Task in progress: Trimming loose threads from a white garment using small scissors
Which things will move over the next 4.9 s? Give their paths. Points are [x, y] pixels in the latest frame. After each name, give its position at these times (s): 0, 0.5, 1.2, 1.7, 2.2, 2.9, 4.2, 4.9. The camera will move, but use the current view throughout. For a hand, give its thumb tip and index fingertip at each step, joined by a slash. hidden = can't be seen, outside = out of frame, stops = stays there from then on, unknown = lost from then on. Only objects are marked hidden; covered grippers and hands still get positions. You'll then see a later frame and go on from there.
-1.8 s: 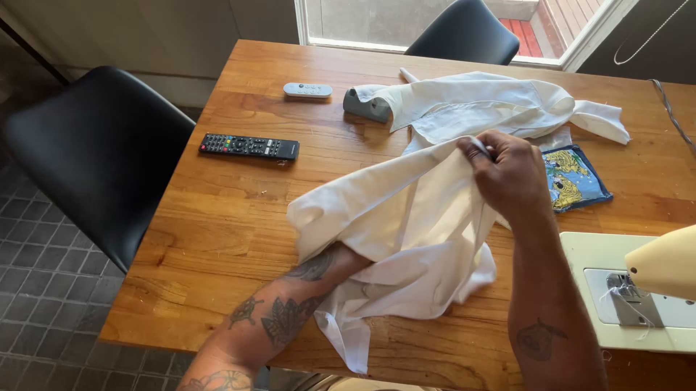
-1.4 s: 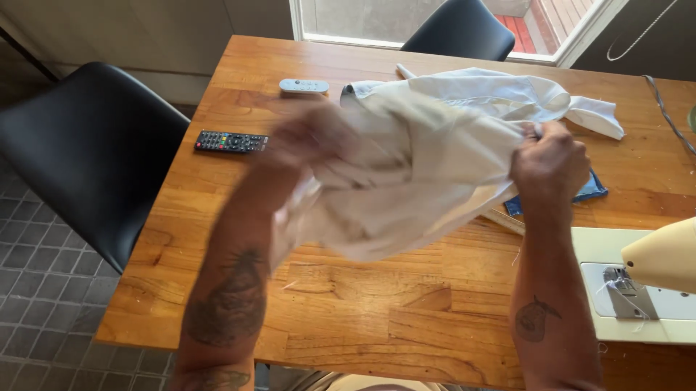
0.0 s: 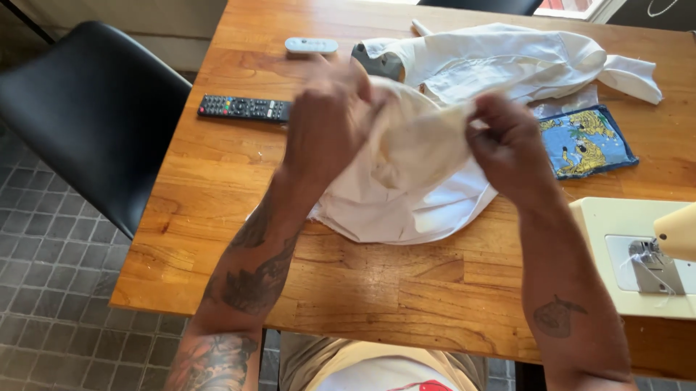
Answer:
white garment: [405, 168] [433, 147] [391, 170] [400, 191] [358, 197] [359, 205] [335, 205] [257, 141]
small dark thread snips: hidden hidden hidden [512, 121] [489, 198] [469, 257] [365, 176] [457, 189]
left hand: [384, 94]/[363, 100] [363, 141]/[349, 114] [345, 102]/[332, 85] [370, 151]/[376, 133] [423, 209]/[419, 207] [415, 242]/[412, 249] [337, 193]/[315, 152] outside
right hand: [463, 124]/[462, 124] [613, 63]/[624, 74] [525, 161]/[532, 170] [474, 118]/[477, 130] [441, 201]/[446, 205] [443, 253]/[451, 224] [342, 181]/[344, 183] [408, 173]/[422, 179]

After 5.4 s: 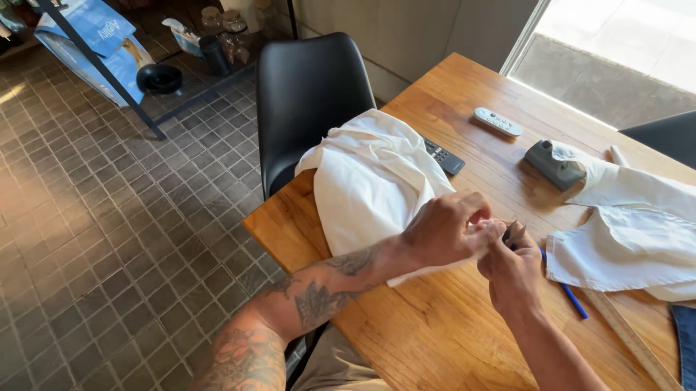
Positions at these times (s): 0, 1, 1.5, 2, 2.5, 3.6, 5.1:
white garment: [375, 185] [377, 175] [378, 174] [380, 174] [379, 171] [379, 172] [385, 171]
small dark thread snips: [511, 235] [522, 243] [521, 237] [520, 230] [481, 231] [485, 255] [511, 228]
left hand: [498, 231]/[486, 220] [475, 217]/[476, 216] [481, 234]/[470, 219] [476, 207]/[471, 211] [475, 205]/[470, 205] [472, 213]/[464, 214] [474, 207]/[471, 211]
right hand: [490, 222]/[484, 226] [495, 227]/[494, 228] [494, 227]/[493, 224] [502, 224]/[508, 217] [494, 232]/[466, 237] [488, 227]/[475, 237] [522, 221]/[495, 227]

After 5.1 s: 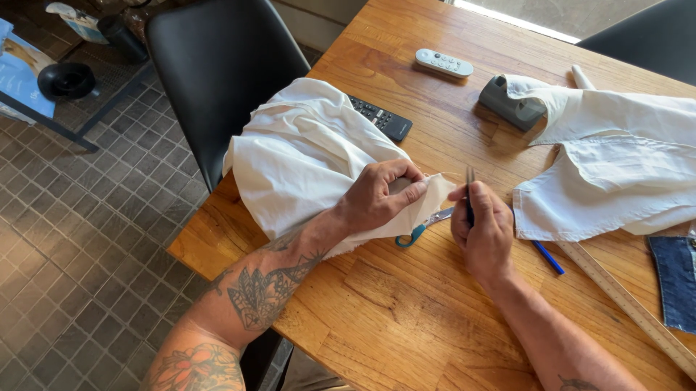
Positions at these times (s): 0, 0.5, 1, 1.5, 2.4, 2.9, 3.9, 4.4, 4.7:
small dark thread snips: [470, 195] [473, 192] [474, 204] [443, 209] [442, 209] [441, 208] [465, 186] [477, 200] [479, 201]
left hand: [423, 182]/[421, 188] [428, 184]/[423, 198] [418, 174]/[418, 186] [424, 180]/[419, 189] [421, 179]/[421, 191] [421, 178]/[421, 189] [425, 188]/[421, 195] [434, 189]/[439, 186] [430, 192]/[432, 194]
right hand: [480, 185]/[453, 197] [451, 188]/[449, 198] [479, 193]/[458, 207] [453, 195]/[434, 219] [449, 194]/[434, 220] [445, 195]/[431, 220] [460, 188]/[443, 196] [452, 190]/[452, 197] [452, 191]/[454, 202]

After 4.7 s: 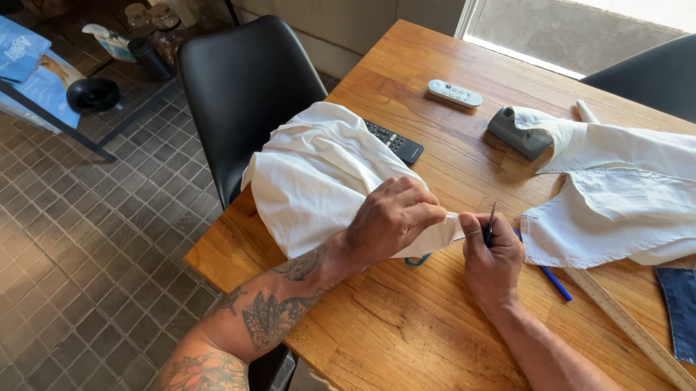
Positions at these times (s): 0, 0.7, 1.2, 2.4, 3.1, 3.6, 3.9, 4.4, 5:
small dark thread snips: [489, 226] [486, 227] [474, 241] [478, 236] [462, 234] [452, 232] [450, 233] [451, 234] [467, 238]
left hand: [443, 215]/[445, 216] [447, 214]/[437, 221] [449, 214]/[434, 224] [446, 217]/[434, 223] [437, 203]/[433, 202] [438, 206]/[439, 205] [438, 209]/[440, 208] [441, 215]/[443, 214] [438, 209]/[439, 209]
right hand: [463, 215]/[464, 226] [468, 216]/[460, 222] [443, 226]/[447, 218] [455, 219]/[455, 217] [434, 246]/[412, 248] [459, 218]/[436, 232] [456, 218]/[434, 235] [457, 219]/[437, 236] [475, 213]/[453, 220]

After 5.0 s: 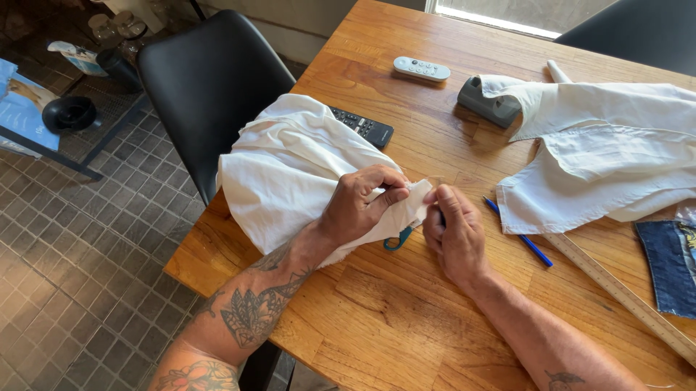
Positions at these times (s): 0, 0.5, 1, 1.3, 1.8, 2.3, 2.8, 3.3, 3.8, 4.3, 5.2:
white garment: [304, 172] [303, 171] [301, 172] [295, 174] [295, 177] [338, 150] [442, 140] [371, 166] [373, 178] stops
small dark thread snips: [440, 215] [453, 198] [441, 212] [445, 205] [457, 201] [526, 174] outside [488, 274] [494, 301] [481, 301] [468, 310]
left hand: [406, 189]/[407, 189] [413, 196]/[408, 199] [403, 182]/[399, 185] [411, 192]/[405, 189] [406, 193]/[396, 186] [358, 195]/[349, 163] [303, 9]/[295, 7] [437, 295]/[438, 261] [404, 285]/[394, 254] [401, 296]/[398, 281] [401, 287]/[404, 276]
right hand: [446, 189]/[426, 199] [429, 192]/[425, 193] [449, 208]/[424, 214] [416, 205]/[420, 197] [430, 195]/[438, 192] [501, 163]/[505, 176] [649, 252]/[693, 293] [447, 269]/[455, 287] [446, 290]/[444, 263] [438, 290]/[450, 306] [418, 305]/[432, 302]

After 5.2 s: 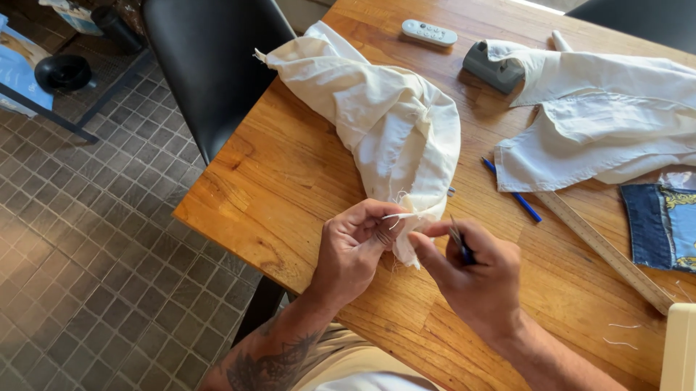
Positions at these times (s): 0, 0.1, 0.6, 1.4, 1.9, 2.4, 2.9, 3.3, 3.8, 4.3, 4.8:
white garment: [383, 119] [383, 119] [381, 120] [382, 118] [387, 123] [386, 129] [438, 152] [435, 130] [370, 45] [423, 108] [473, 171]
small dark thread snips: [461, 243] [456, 237] [463, 232] [463, 217] [500, 216] [507, 211] [577, 188] [522, 202] [532, 168] [586, 185] [643, 204]
left hand: [401, 223]/[404, 216] [404, 224]/[407, 220] [400, 219]/[399, 222] [387, 209]/[387, 203] [421, 221]/[410, 156] [442, 171]/[477, 139] [460, 95]/[443, 87] [443, 42]/[432, 47] [399, 19]/[362, 34] [405, 35]/[386, 45] [436, 78]/[428, 87]
right hand: [415, 240]/[428, 237] [411, 238]/[422, 232] [427, 227]/[431, 238] [441, 218]/[442, 237] [465, 210]/[468, 223] [482, 228]/[502, 239] [549, 173]/[557, 219] [469, 193]/[502, 165] [511, 154]/[506, 124] [500, 210]/[530, 229] [613, 185]/[607, 171]

